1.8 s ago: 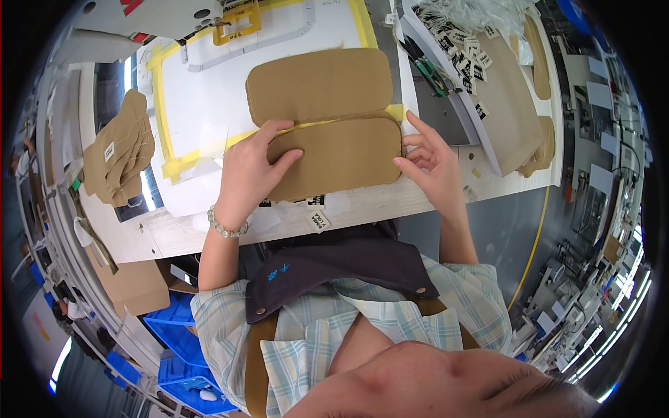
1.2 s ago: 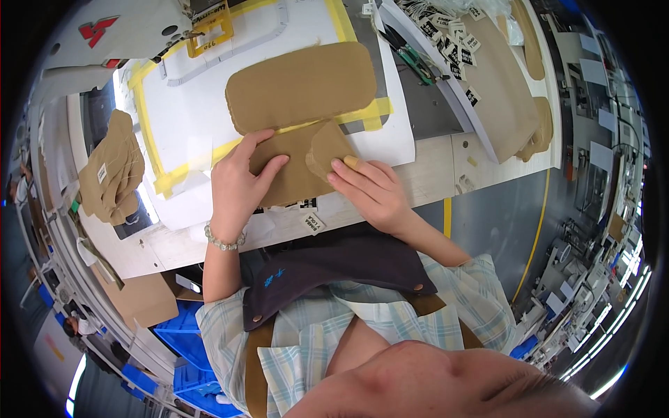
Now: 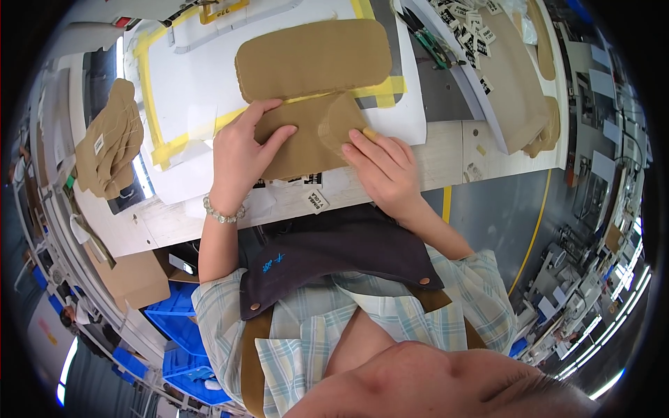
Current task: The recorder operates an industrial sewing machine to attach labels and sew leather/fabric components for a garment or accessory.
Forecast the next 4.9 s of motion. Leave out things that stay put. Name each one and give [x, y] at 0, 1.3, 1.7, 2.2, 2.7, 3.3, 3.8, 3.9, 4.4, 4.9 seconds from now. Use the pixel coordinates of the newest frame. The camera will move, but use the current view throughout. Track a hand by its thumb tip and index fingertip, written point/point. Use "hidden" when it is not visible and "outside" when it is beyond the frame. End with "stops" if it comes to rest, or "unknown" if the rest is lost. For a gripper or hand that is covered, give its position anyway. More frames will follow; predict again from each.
stack of tan fabric pieces: [309, 136] [311, 137] [310, 135] [327, 136] [332, 140] [334, 143] [331, 120] [324, 109] [333, 123] [330, 130]
right hand: [358, 161]/[350, 147] [348, 159]/[346, 145] [350, 159]/[345, 145] [369, 155]/[376, 126] [390, 130]/[386, 95] [391, 132]/[383, 112] [405, 100]/[397, 84] [408, 95]/[402, 80] [415, 133]/[407, 130] [385, 161]/[417, 111]

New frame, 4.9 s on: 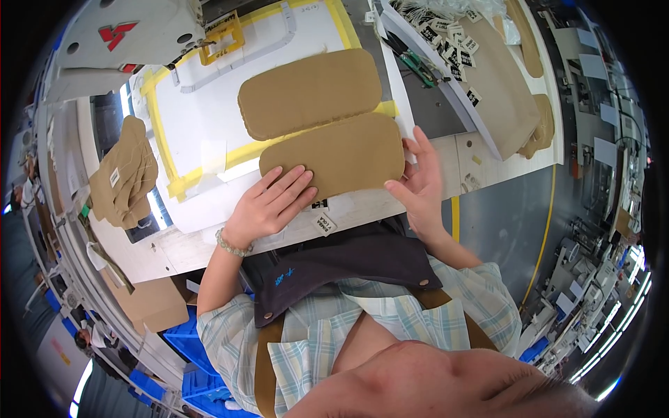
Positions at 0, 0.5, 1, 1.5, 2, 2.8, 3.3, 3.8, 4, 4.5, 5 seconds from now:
stack of tan fabric pieces: [332, 157] [320, 161] [317, 158] [326, 157] [333, 154] [334, 151] [334, 154] [338, 152] [339, 157] [337, 160] [337, 162]
left hand: [296, 198]/[311, 187] [297, 198]/[311, 188] [322, 218]/[326, 175] [328, 203]/[331, 165] [336, 189]/[345, 154] [330, 187]/[344, 155] unknown
right hand: [385, 181]/[411, 131] [360, 192]/[349, 177] [359, 194]/[349, 184] [369, 183]/[368, 169] [384, 170]/[391, 152] [392, 157]/[399, 142] [393, 157]/[397, 142] [386, 96]/[388, 76] [356, 83]/[369, 65] [360, 119]/[349, 102] [356, 122]/[352, 107]

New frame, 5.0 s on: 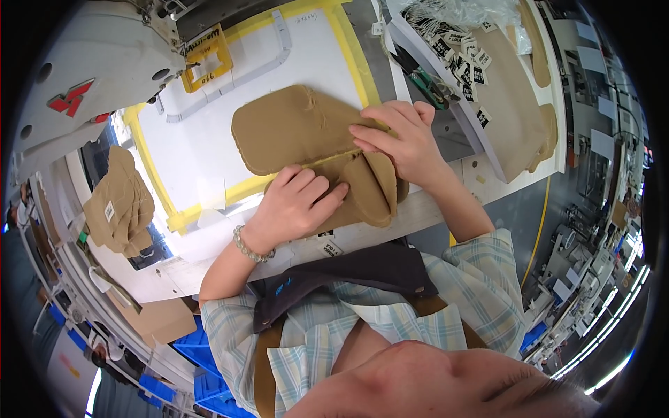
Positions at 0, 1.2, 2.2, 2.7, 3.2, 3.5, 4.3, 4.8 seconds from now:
stack of tan fabric pieces: [341, 189] [339, 189] [333, 195] [337, 198] [321, 126] [306, 135] stops
stack of tan fabric pieces: [303, 129] [301, 128] [343, 89] stops
left hand: [329, 199]/[341, 187] [328, 196]/[342, 185] [319, 205]/[306, 184] [309, 209]/[303, 187] [281, 131]/[281, 98] [282, 132]/[284, 93] [276, 125]/[278, 101] [274, 124]/[271, 103]
right hand: [360, 146]/[356, 131] [363, 159]/[363, 127] [357, 218]/[361, 140] [383, 178]/[378, 163] [365, 111]/[360, 86] [362, 149]/[341, 127] [350, 170]/[343, 160] [350, 168]/[344, 161]

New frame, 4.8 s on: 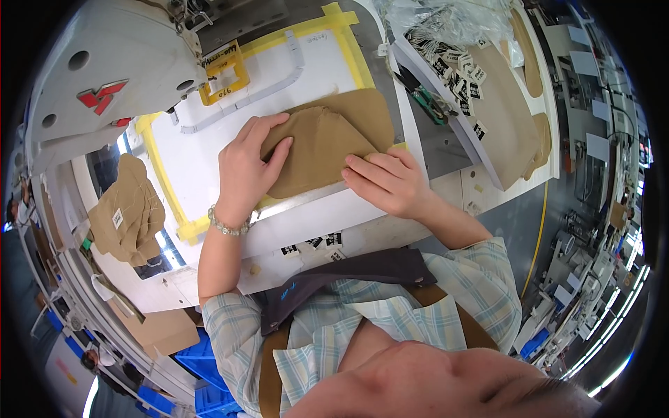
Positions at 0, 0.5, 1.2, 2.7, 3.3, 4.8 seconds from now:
stack of tan fabric pieces: [319, 153] [323, 145] [332, 191] [336, 222] [376, 160] [330, 198]
left hand: [285, 138]/[284, 118] [280, 142]/[272, 106] [285, 196]/[295, 159] [303, 216]/[304, 201] [319, 214]/[323, 184] [300, 207]/[298, 179]
right hand: [357, 180]/[352, 174] [379, 138]/[387, 96] [395, 179]/[373, 144] [384, 220]/[358, 167] [395, 170]/[390, 140] [373, 214]/[368, 205]

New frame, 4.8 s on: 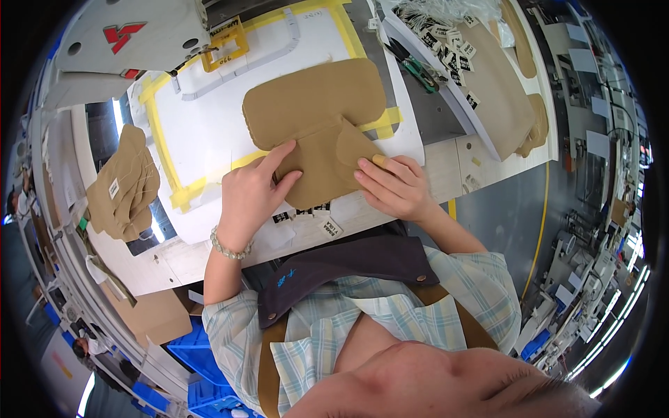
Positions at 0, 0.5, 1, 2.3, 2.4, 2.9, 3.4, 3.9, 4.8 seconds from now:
stack of tan fabric pieces: [314, 101] [314, 101] [315, 100] [322, 105] [321, 104] [320, 105] [317, 109] [315, 107] [329, 101]
left hand: [294, 175]/[292, 146] [333, 175]/[348, 150] [344, 139]/[347, 109] [339, 130]/[332, 83] [339, 132]/[332, 83] [340, 155]/[340, 84] [336, 151]/[341, 83] [311, 114]/[338, 80] [317, 111]/[336, 86]
right hand: [368, 184]/[362, 173] [371, 186]/[369, 177] [359, 90]/[370, 72] [358, 155]/[360, 113] [358, 154]/[360, 113] [359, 153]/[359, 113] [358, 149]/[362, 113] [363, 146]/[363, 109] [380, 113]/[378, 94]

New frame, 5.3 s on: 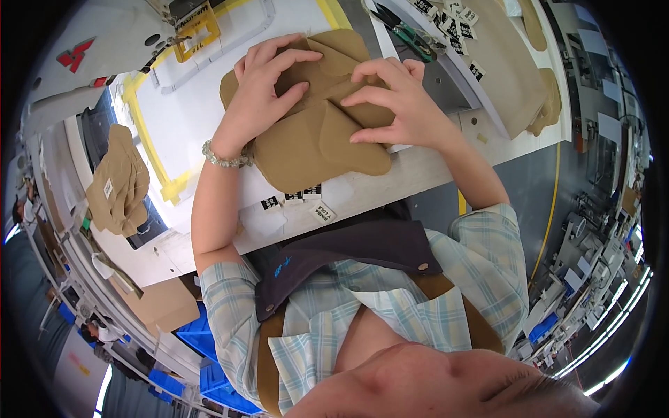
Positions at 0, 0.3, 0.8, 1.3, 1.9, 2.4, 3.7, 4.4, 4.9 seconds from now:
stack of tan fabric pieces: [309, 73] [309, 74] [306, 73] [310, 72] [308, 90] [302, 93] [308, 122] [311, 127] [307, 105]
left hand: [301, 86]/[317, 58] [300, 85]/[318, 58] [300, 86]/[318, 60] [304, 88]/[315, 54] [295, 75]/[316, 70] [271, 85]/[295, 78] [252, 141]/[256, 136] [251, 163]/[259, 157] [243, 142]/[247, 132]
right hand: [356, 140]/[353, 107] [363, 143]/[356, 103] [368, 135]/[357, 104] [364, 78]/[364, 51] [361, 93]/[352, 64] [370, 108]/[352, 86] [390, 114]/[382, 116] [396, 112]/[390, 112] [386, 74]/[380, 72]

